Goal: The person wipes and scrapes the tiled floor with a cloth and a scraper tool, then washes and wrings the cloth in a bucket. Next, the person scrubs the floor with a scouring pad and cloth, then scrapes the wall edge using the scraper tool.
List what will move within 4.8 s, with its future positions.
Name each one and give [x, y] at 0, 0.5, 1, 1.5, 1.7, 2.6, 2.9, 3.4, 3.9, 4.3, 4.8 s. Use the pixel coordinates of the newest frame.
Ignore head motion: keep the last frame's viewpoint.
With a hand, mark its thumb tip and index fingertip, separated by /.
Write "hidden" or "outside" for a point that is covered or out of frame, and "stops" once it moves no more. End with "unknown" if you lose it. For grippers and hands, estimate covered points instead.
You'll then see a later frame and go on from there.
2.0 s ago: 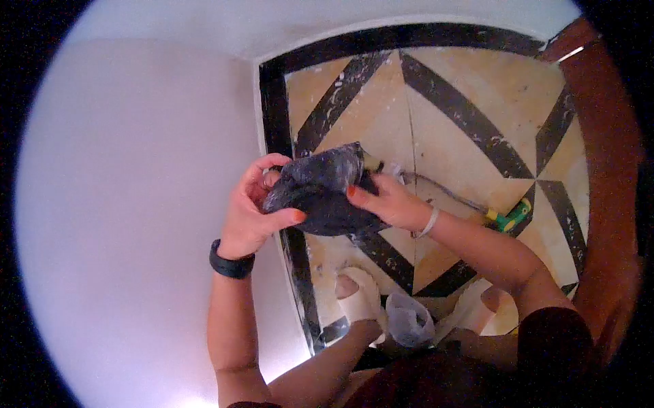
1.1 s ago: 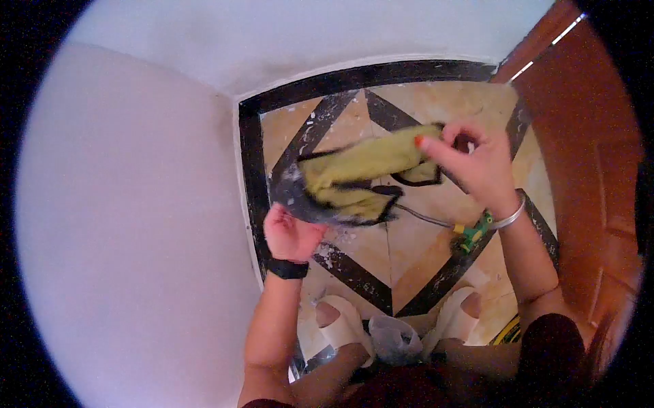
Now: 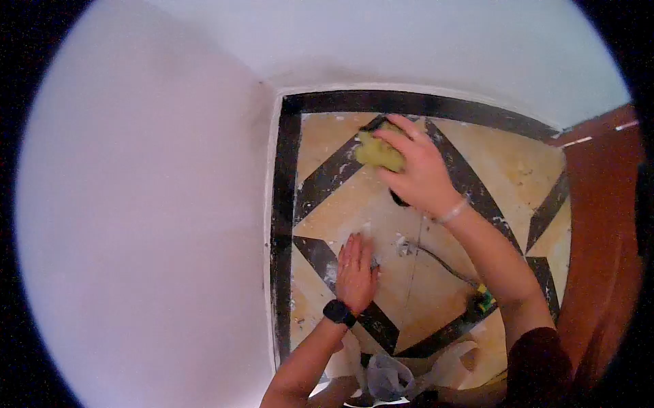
yellow-green and dark gray cloth: [380, 153] [265, 177] [303, 183] [301, 164] [322, 247] [402, 113] [474, 161] [355, 196] [309, 192] [354, 155] [319, 204]
left hand: [373, 264]/[365, 239] [365, 312]/[366, 296] [369, 335]/[375, 322] [348, 320]/[351, 302] [370, 335]/[382, 321] [349, 233]/[351, 212] [342, 256]/[343, 238] [346, 281]/[348, 264] [351, 305]/[359, 292] [358, 298]/[362, 281] [346, 291]/[350, 278]
right hand: [385, 164]/[385, 134] [271, 170]/[284, 159] [301, 167]/[307, 156] [309, 171]/[303, 160] [309, 263]/[300, 252] [394, 135]/[376, 123] [482, 167]/[469, 145] [373, 220]/[358, 203] [326, 210]/[319, 198] [328, 155]/[330, 135] [340, 223]/[322, 213]

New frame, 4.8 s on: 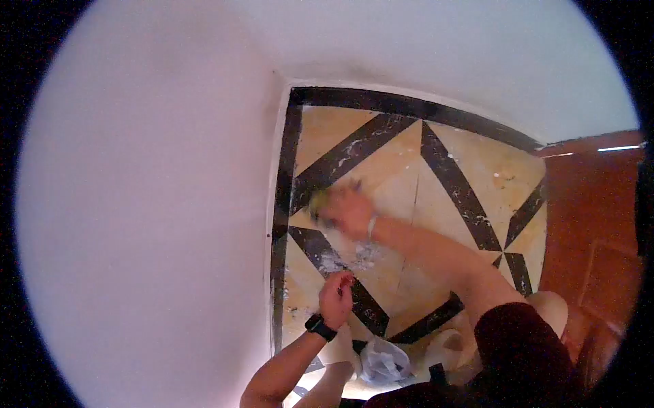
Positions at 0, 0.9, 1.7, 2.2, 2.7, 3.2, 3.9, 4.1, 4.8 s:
yellow-green and dark gray cloth: [327, 204] [501, 165] [497, 140] [496, 159] [487, 253] [483, 264] stops
metal scraper with green and yellow handle: [441, 265] [441, 265] [441, 265] [441, 265] [439, 258] [476, 231] [473, 178] [495, 174] [496, 163]
left hand: [345, 285]/[349, 273] [383, 295]/[390, 275] [460, 354]/[469, 325] [406, 273]/[412, 257] [465, 257]/[452, 267] [485, 269]/[480, 261] [490, 205]/[482, 192] [533, 204]/[522, 186] [526, 196]/[518, 177]
right hand: [338, 220]/[322, 211] [515, 179]/[511, 158] [501, 145]/[505, 135] [490, 167]/[492, 155] [490, 270]/[494, 260] [500, 197]/[489, 208] [497, 147]/[492, 154] [503, 141]/[507, 149] [501, 138]/[506, 149]

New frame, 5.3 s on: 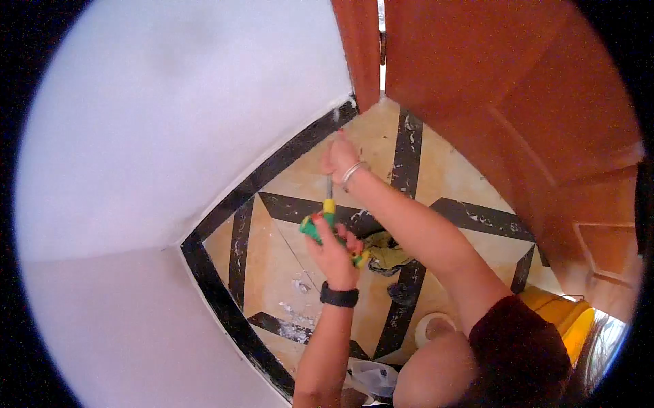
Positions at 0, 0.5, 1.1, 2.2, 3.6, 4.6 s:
yellow-green and dark gray cloth: [386, 252] [386, 252] [386, 252] [385, 249] [351, 142] [395, 130]
metal scraper with green and yellow handle: [330, 184] [303, 186] [318, 176] [319, 275] [353, 283] [358, 313]
left hand: [323, 215]/[332, 215] [286, 219]/[295, 227] [300, 206]/[305, 214] [297, 311]/[298, 310] [350, 329]/[351, 325] [329, 355]/[334, 348]
right hand: [340, 129]/[331, 144] [324, 134]/[308, 153] [340, 126]/[328, 136] [380, 271]/[364, 253] [343, 151]/[342, 139] [395, 147]/[391, 133]

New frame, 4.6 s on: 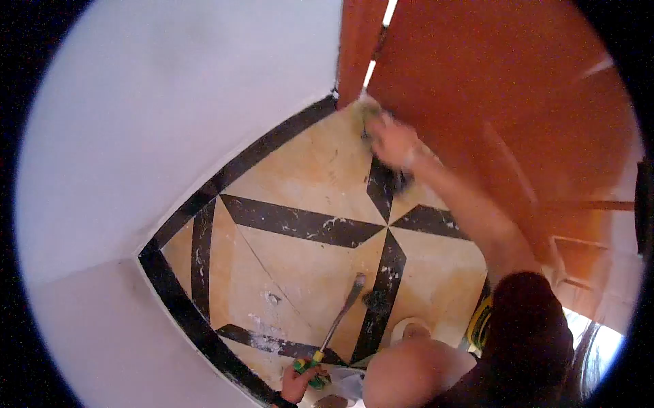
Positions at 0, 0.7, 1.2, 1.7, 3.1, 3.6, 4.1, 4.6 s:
yellow-green and dark gray cloth: [376, 133] [346, 143] [386, 122] [475, 231] [287, 261] [230, 298] [212, 259] [273, 359]
metal scraper with green and yellow handle: [335, 324] [302, 355] [284, 341] [268, 359] [230, 406] [204, 386] [244, 362] [213, 376]
left hand: [309, 369]/[312, 360] [275, 400]/[279, 391] [260, 392]/[260, 382] [245, 403]/[247, 402] outside outside outside outside
right hand: [377, 152]/[373, 136] [344, 157]/[341, 146] [384, 137]/[380, 122] [478, 231]/[482, 214] [289, 264]/[276, 254] [243, 309]/[225, 302] [208, 261]/[195, 250] [269, 384]/[265, 379]

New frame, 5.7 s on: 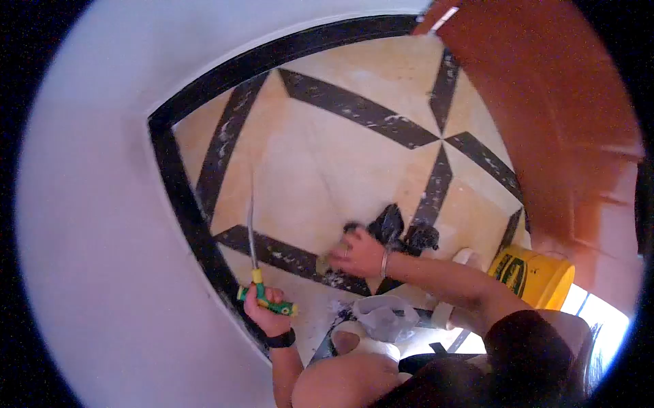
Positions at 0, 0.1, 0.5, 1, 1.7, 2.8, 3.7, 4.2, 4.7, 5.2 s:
yellow-green and dark gray cloth: [368, 237] [380, 240] [404, 127] [390, 251] stops
metal scraper with green and yellow handle: [251, 240] [260, 236] [286, 247] [331, 238] [367, 242] [367, 242] [364, 236] [419, 165] [430, 138] [440, 141]
dark steel scouring pad: [422, 238] [422, 238] [422, 238] [435, 236] [426, 102] [409, 54] [462, 159] stops
left hand: [251, 287]/[258, 288] [259, 282]/[271, 287] [288, 288]/[295, 291] [324, 285]/[320, 283] [362, 270]/[354, 229] [367, 223]/[347, 185] [372, 278]/[359, 269] [456, 198]/[457, 199] [484, 148]/[465, 136] [482, 156]/[466, 146]
right hand: [346, 267]/[331, 261] [367, 265]/[353, 256] [407, 124]/[411, 112] [444, 258]/[437, 249] [430, 108]/[430, 97] [409, 64]/[408, 62] [428, 180]/[431, 173] [429, 134]/[422, 138] [426, 113]/[427, 120] [438, 117]/[446, 127]

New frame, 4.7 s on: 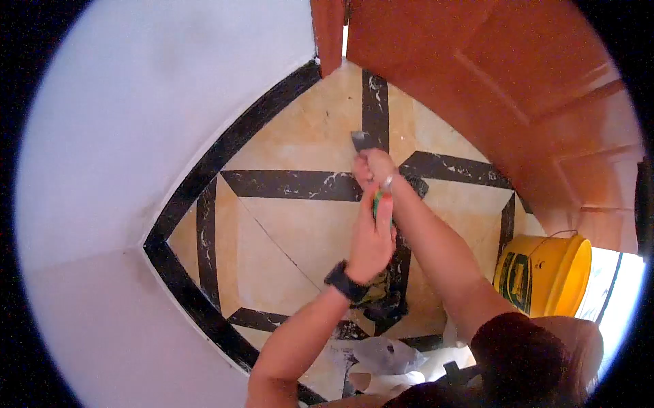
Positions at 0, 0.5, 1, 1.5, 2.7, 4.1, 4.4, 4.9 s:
metal scraper with green and yellow handle: [373, 182] [382, 181] [369, 134] [366, 122] [345, 164] [350, 262] stops
dark steel scouring pad: [417, 188] [417, 188] [417, 188] [417, 188] [417, 188] [321, 127] [322, 117] [350, 119]
left hand: [390, 203]/[380, 187] [398, 206]/[390, 192] [389, 151]/[384, 146] [380, 128]/[381, 132] [354, 169]/[351, 164] [320, 296]/[324, 281] stops
right hand: [360, 158]/[362, 165] [367, 161]/[376, 170] [354, 111]/[354, 120] [357, 98]/[355, 106] [328, 128]/[327, 137] [326, 125]/[321, 118] [328, 126]/[321, 119] [353, 119]/[348, 114]

